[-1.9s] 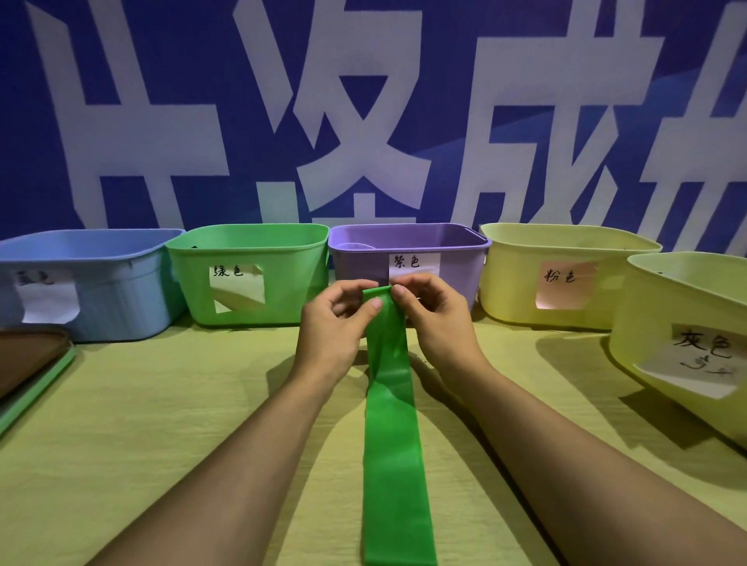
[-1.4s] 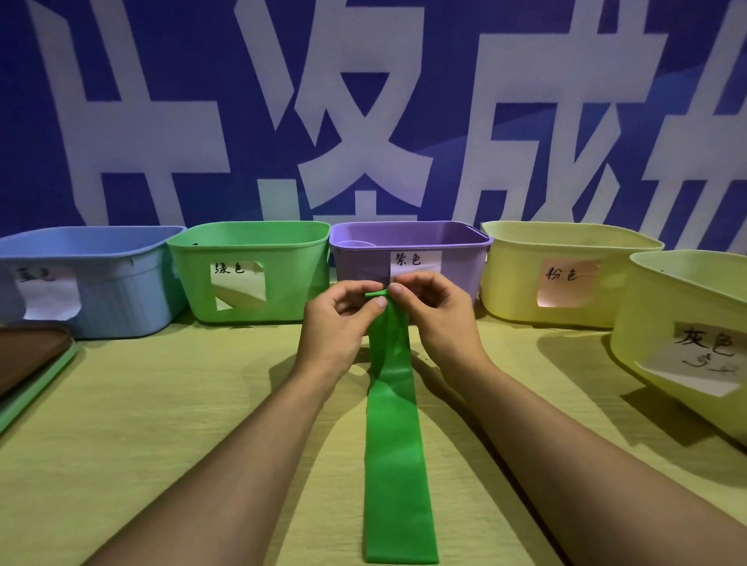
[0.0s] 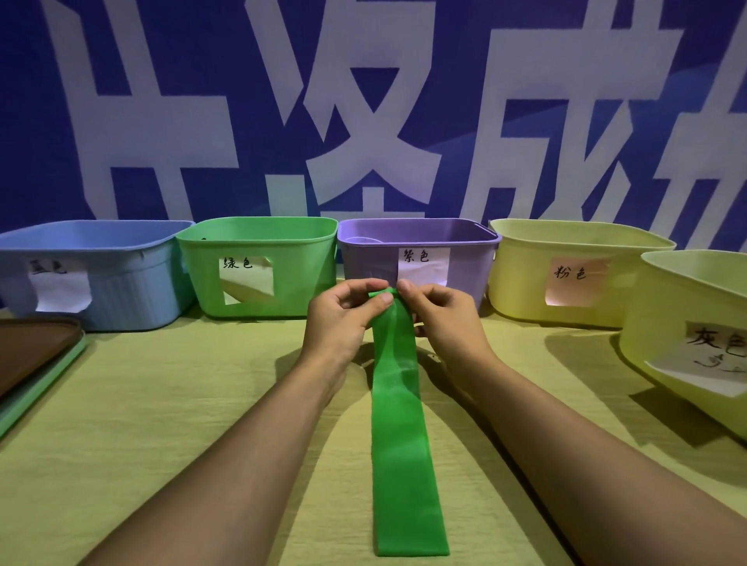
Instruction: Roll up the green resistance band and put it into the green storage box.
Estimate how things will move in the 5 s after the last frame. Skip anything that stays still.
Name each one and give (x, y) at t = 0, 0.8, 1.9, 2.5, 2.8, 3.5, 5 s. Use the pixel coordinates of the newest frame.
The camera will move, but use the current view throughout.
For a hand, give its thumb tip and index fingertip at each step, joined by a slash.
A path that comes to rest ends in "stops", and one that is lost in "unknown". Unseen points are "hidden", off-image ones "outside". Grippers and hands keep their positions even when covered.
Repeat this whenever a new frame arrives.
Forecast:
green resistance band: (400, 411) (402, 410) (403, 398) (396, 393) (400, 390) (394, 379) (395, 357)
left hand: (390, 301)/(385, 287) (385, 281)/(390, 301) (389, 295)/(389, 296) (393, 288)/(393, 304) (394, 300)/(391, 300) (388, 285)/(393, 304) (383, 311)/(395, 311)
right hand: (402, 283)/(395, 302) (397, 295)/(392, 288) (398, 293)/(393, 295) (408, 276)/(393, 310) (409, 275)/(403, 320) (399, 291)/(391, 314) (394, 298)/(391, 309)

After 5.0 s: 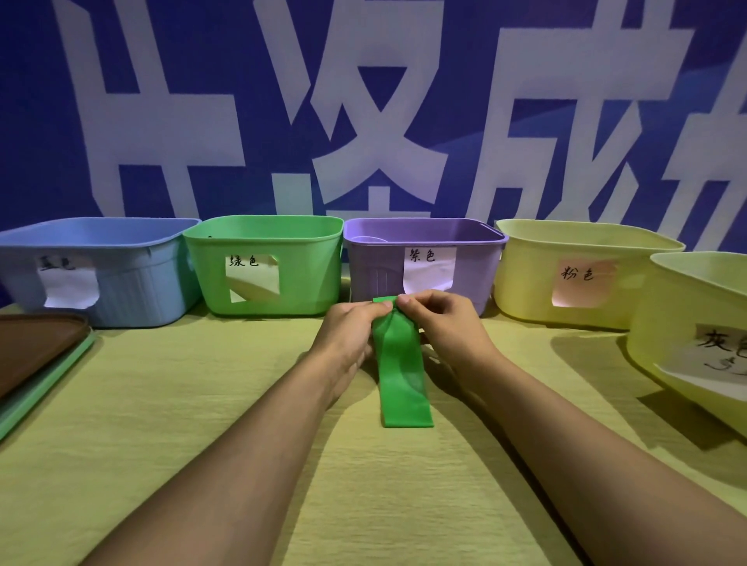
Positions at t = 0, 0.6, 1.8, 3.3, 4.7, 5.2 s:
green resistance band: (400, 356) (394, 353) (401, 341) (396, 325) (394, 320) (401, 319)
left hand: (389, 311)/(401, 311) (396, 283)/(397, 313) (401, 308)/(395, 297) (389, 298)/(386, 294) (398, 292)/(398, 309) (401, 316)/(395, 303)
right hand: (400, 297)/(397, 308) (397, 309)/(389, 296) (402, 292)/(399, 318) (411, 286)/(397, 299) (399, 302)/(391, 297) (405, 279)/(402, 318)

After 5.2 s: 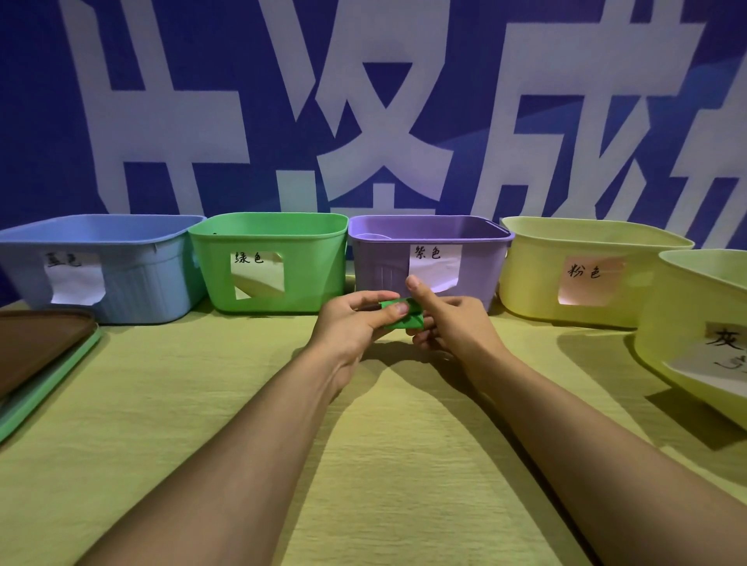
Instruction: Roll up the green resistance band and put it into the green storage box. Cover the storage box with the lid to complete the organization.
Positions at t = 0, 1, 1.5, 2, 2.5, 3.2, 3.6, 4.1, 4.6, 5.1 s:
green resistance band: (406, 316) (407, 298) (391, 289) (368, 284) (324, 231) hidden hidden hidden hidden hidden
brown lid: (33, 343) (33, 343) (33, 343) (33, 343) (33, 343) (33, 343) (33, 343) (33, 343) outside outside
left hand: (406, 313)/(400, 300) (396, 295)/(394, 296) (388, 282)/(384, 284) (365, 283)/(357, 274) (336, 233)/(317, 225) (331, 185)/(322, 189) (335, 275)/(322, 266) (203, 336)/(188, 321) (6, 399)/outside (6, 289)/(28, 291)
right hand: (411, 276)/(408, 315) (403, 304)/(399, 297) (405, 292)/(398, 289) (396, 291)/(391, 287) (388, 292)/(394, 272) (389, 299)/(396, 288) (377, 307)/(385, 291) (234, 333)/(252, 306) (58, 349)/(92, 312) (70, 295)/(116, 221)

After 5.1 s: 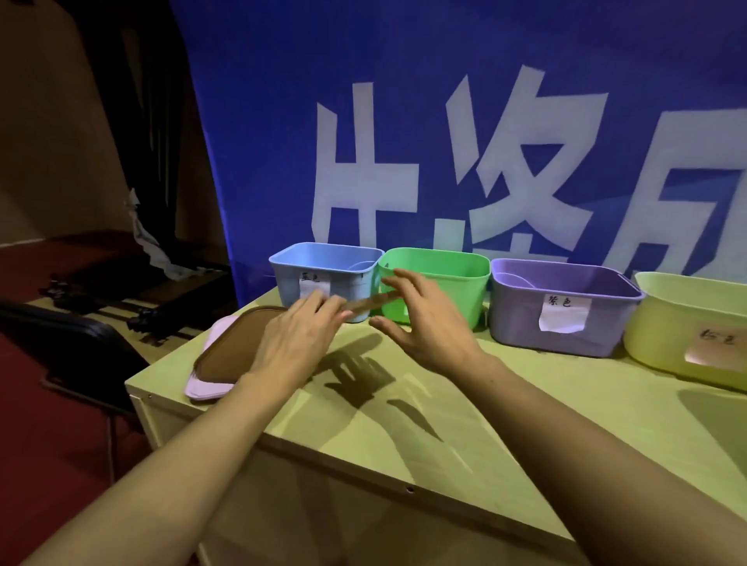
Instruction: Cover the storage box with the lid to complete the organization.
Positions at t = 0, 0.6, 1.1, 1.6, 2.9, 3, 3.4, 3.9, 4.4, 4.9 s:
brown lid: (344, 312) (654, 308) outside outside outside outside outside outside stops
left hand: (348, 311)/(339, 308) (577, 251)/(516, 227) outside outside outside outside outside outside (573, 321)/(550, 309) (324, 334)/(302, 327)
right hand: (372, 317)/(384, 278) (684, 261)/(682, 247) outside outside outside outside outside outside (617, 315)/(612, 303) (425, 325)/(428, 313)

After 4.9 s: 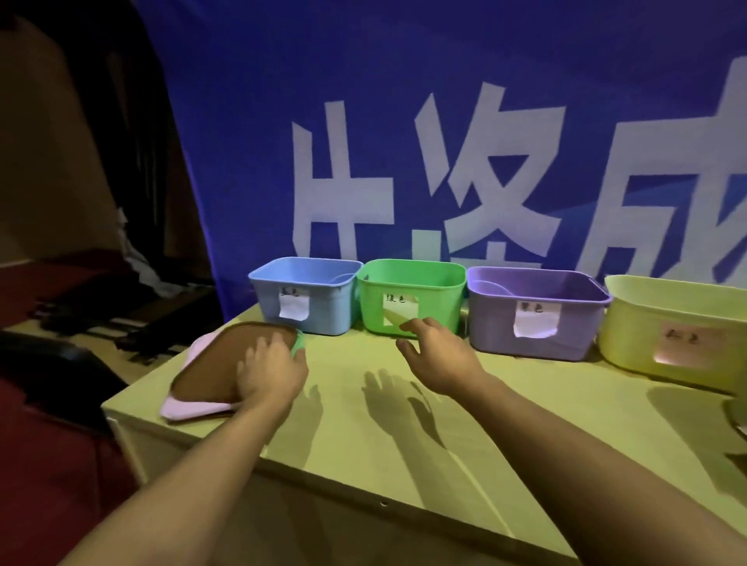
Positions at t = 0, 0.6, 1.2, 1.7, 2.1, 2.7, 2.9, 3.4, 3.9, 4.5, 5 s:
brown lid: (228, 363) (246, 337) (407, 303) (609, 252) (699, 266) (689, 293) (694, 293) (695, 297) (688, 298) (692, 304) (693, 305)
left hand: (300, 348)/(279, 343) (250, 344)/(243, 341) (343, 252)/(348, 263) (559, 250)/(515, 235) (639, 254)/(608, 242) (637, 282)/(619, 289) (643, 286)/(624, 282) (644, 284)/(623, 286) (634, 292)/(627, 286) (690, 288)/(659, 277) (689, 290)/(660, 279)
right hand: (398, 337)/(402, 324) (377, 336)/(385, 323) (465, 283)/(478, 267) (691, 246)/(704, 245) outside (744, 293)/outside outside outside (745, 304)/outside (708, 291)/(714, 284) (706, 293)/(714, 285)

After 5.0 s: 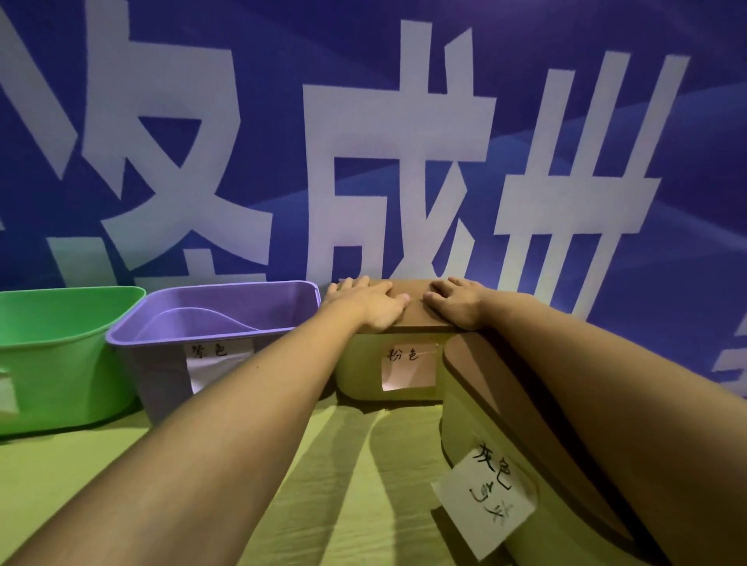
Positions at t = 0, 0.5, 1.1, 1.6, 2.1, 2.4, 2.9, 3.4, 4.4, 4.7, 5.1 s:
brown lid: (414, 307) (384, 307) stops
pink lid: outside outside outside outside outside outside outside (223, 307) (250, 306) stops
left hand: (406, 292)/(387, 280) (373, 271)/(357, 261) outside outside outside unknown
right hand: (421, 292)/(433, 281) (404, 284)/(411, 276) outside/(11, 375) outside outside outside outside/(60, 302) (229, 287)/(315, 252) (255, 294)/(294, 283) (255, 298)/(292, 284) (249, 301)/(292, 288)

